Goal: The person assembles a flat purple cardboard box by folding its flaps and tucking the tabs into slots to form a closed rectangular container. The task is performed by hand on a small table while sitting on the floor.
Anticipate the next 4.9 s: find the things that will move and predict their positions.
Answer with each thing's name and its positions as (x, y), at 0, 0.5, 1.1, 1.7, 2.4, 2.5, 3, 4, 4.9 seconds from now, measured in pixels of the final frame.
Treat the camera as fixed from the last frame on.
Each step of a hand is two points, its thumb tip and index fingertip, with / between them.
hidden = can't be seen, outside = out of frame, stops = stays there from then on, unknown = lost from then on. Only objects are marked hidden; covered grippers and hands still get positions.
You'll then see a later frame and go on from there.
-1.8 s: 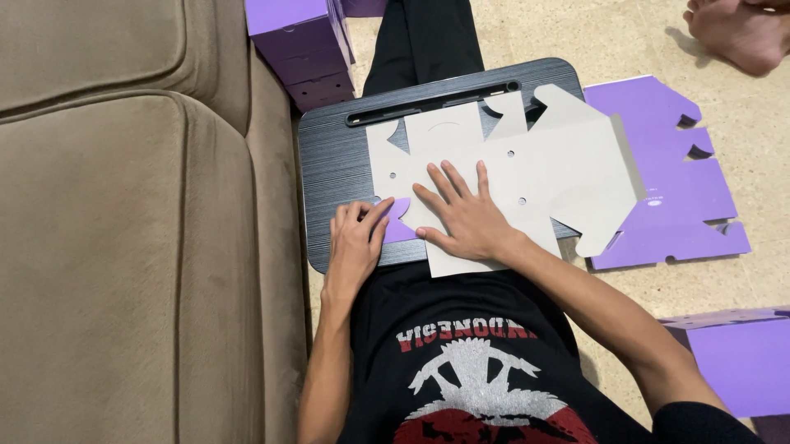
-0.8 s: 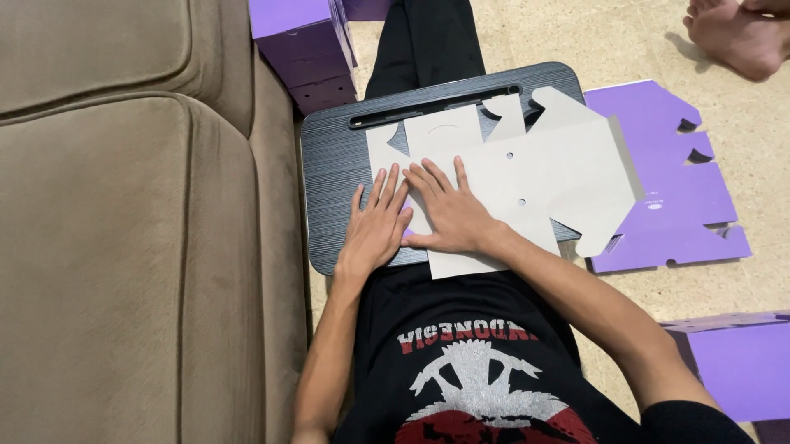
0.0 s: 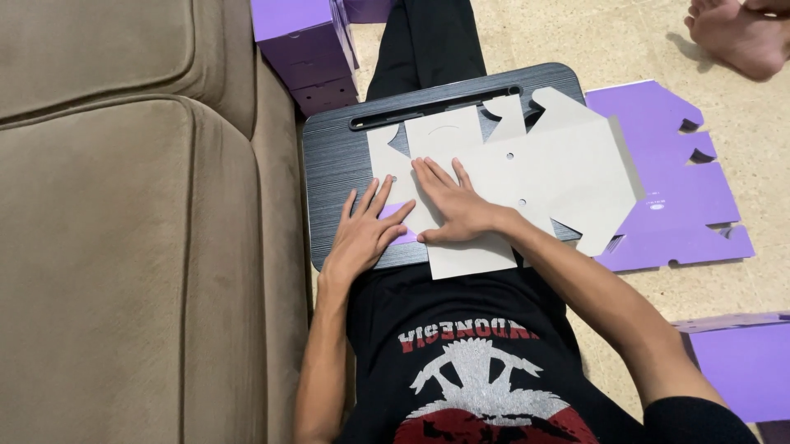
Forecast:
left hand: (407, 228)/(416, 200) (401, 244)/(400, 209) (394, 239)/(398, 209) (411, 242)/(398, 205) (393, 224)/(400, 202) (402, 227)/(400, 200) (397, 239)/(403, 209) stops
right hand: (417, 243)/(411, 166) (403, 243)/(408, 167) (421, 241)/(409, 164) (407, 243)/(408, 166) (412, 241)/(408, 165) (414, 241)/(408, 165) (418, 240)/(406, 168) (395, 244)/(403, 172) (415, 237)/(403, 175)

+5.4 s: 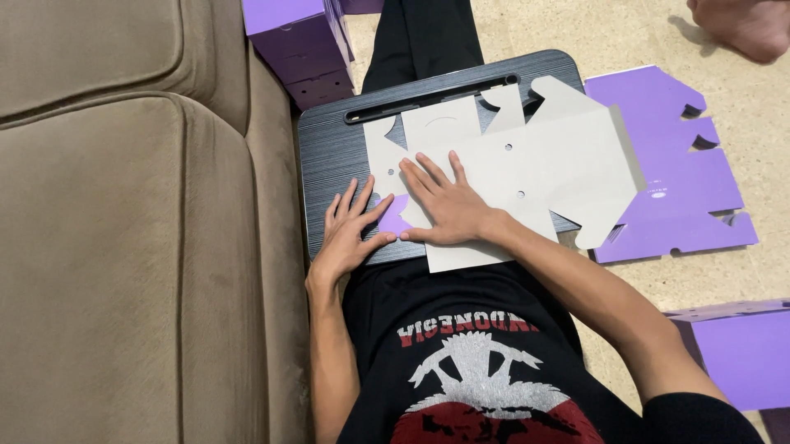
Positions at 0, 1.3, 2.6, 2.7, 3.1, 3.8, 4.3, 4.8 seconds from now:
left hand: (399, 239)/(395, 198) (398, 239)/(395, 198) (383, 156)/(380, 136) (394, 147)/(383, 117) (405, 135)/(393, 121) (399, 129)/(385, 128) (393, 123)/(377, 125) (394, 121)/(374, 125)
right hand: (396, 237)/(399, 169) (396, 237)/(398, 170) (401, 208)/(394, 191) (397, 229)/(391, 191) (410, 260)/(396, 242) (401, 252)/(390, 226) (401, 234)/(391, 218) (401, 233)/(393, 219)

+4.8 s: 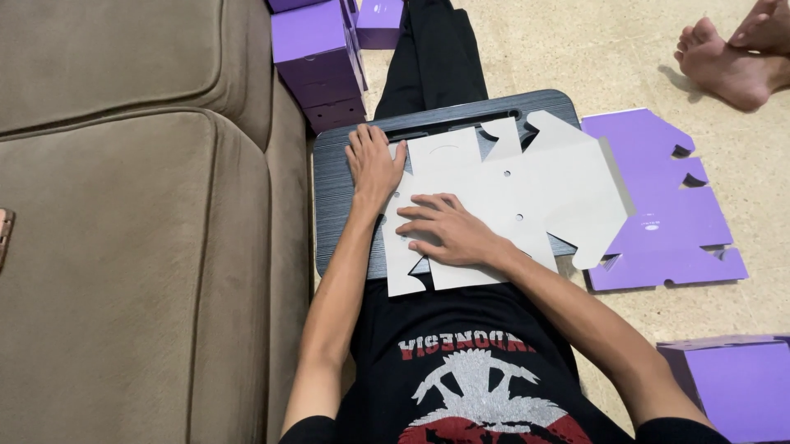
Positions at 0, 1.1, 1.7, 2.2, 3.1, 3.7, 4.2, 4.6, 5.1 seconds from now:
left hand: (404, 143)/(384, 146) (397, 199)/(397, 183) (401, 201)/(388, 170) (399, 200)/(385, 168) (398, 201)/(386, 168) (403, 199)/(387, 169) stops
right hand: (407, 246)/(398, 233) (404, 225)/(404, 189) (403, 199)/(399, 177) (394, 192)/(398, 173) (387, 194)/(392, 181) (407, 185)/(413, 176) (384, 194)/(388, 181) (421, 183)/(427, 175) (467, 229)/(463, 201)

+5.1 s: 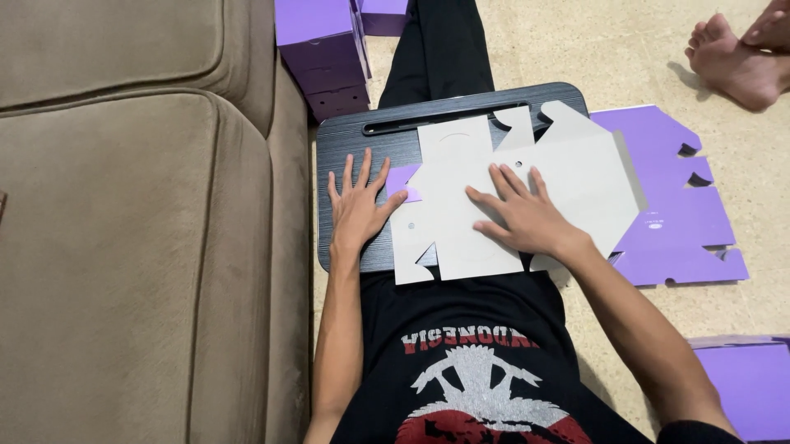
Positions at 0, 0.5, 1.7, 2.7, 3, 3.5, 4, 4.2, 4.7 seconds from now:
purple cardboard box with white inside: (505, 190) (495, 190) (477, 187) stops
left hand: (408, 191)/(389, 162) (380, 185)/(381, 205) (401, 193)/(397, 171) (442, 248)/(438, 222) (438, 230)/(437, 230) (433, 214)/(435, 220) stops
right hand: (472, 224)/(468, 195) (464, 246)/(460, 208) (466, 282)/(456, 238) (471, 218)/(483, 234) (477, 229)/(482, 230) (496, 271)/(482, 228) (494, 262)/(483, 230) (524, 250)/(493, 231) (506, 228)/(504, 222)

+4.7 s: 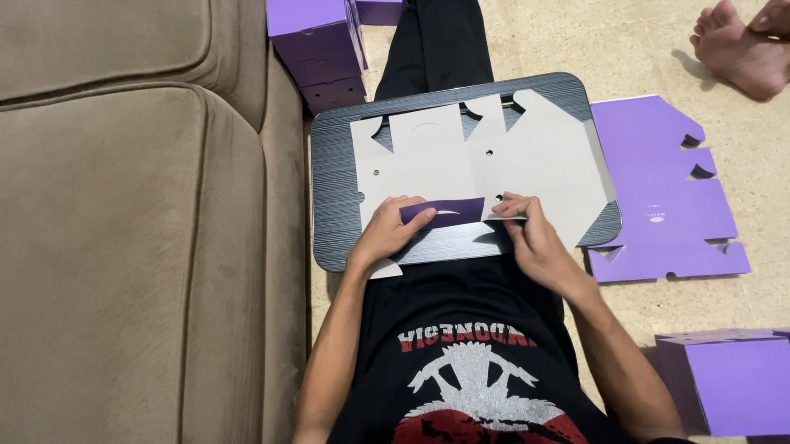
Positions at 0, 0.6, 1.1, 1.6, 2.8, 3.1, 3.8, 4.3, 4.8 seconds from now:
left hand: (438, 210)/(438, 210) (441, 209)/(435, 213) (438, 206)/(428, 220) (435, 195)/(422, 225) (438, 211)/(431, 219) (438, 212)/(434, 211) (444, 216)/(428, 230) (443, 216)/(427, 230) (445, 219)/(444, 220)
right hand: (508, 223)/(506, 217) (510, 211)/(495, 181) (514, 209)/(493, 165) (504, 203)/(488, 184) (477, 207)/(450, 185) (468, 211)/(439, 186) (455, 224)/(444, 204) (467, 225)/(445, 203) (480, 216)/(455, 204)

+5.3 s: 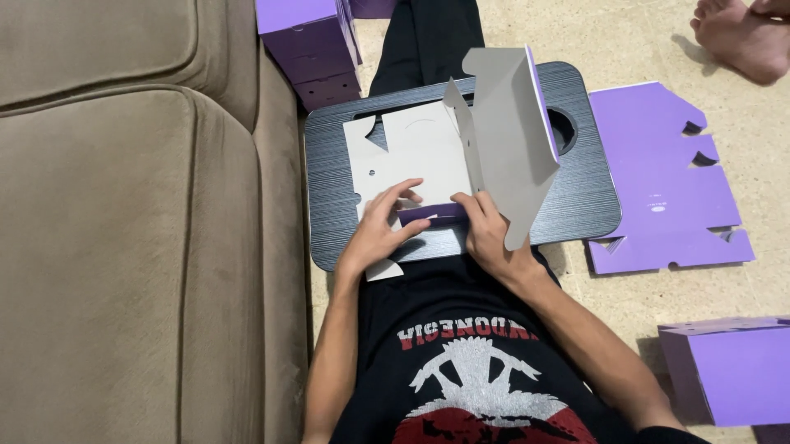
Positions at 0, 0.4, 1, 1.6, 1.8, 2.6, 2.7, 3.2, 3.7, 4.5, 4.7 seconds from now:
left hand: (431, 229)/(422, 182) (390, 297)/(389, 236) (374, 252)/(388, 240) (395, 214)/(383, 191) (402, 209)/(394, 196) (419, 197)/(419, 177) (421, 196)/(422, 179) (428, 198)/(429, 179) (432, 206)/(442, 185) (449, 214)/(443, 217) (449, 216)/(444, 216)
right hand: (474, 204)/(452, 197) (474, 200)/(460, 200) (475, 199)/(458, 198) (463, 187)/(461, 187) (461, 186)/(459, 186) (475, 185)/(473, 168) (474, 186)/(472, 169) (469, 184)/(462, 168) (471, 188)/(460, 173) (452, 209)/(445, 208) (452, 210)/(443, 200)

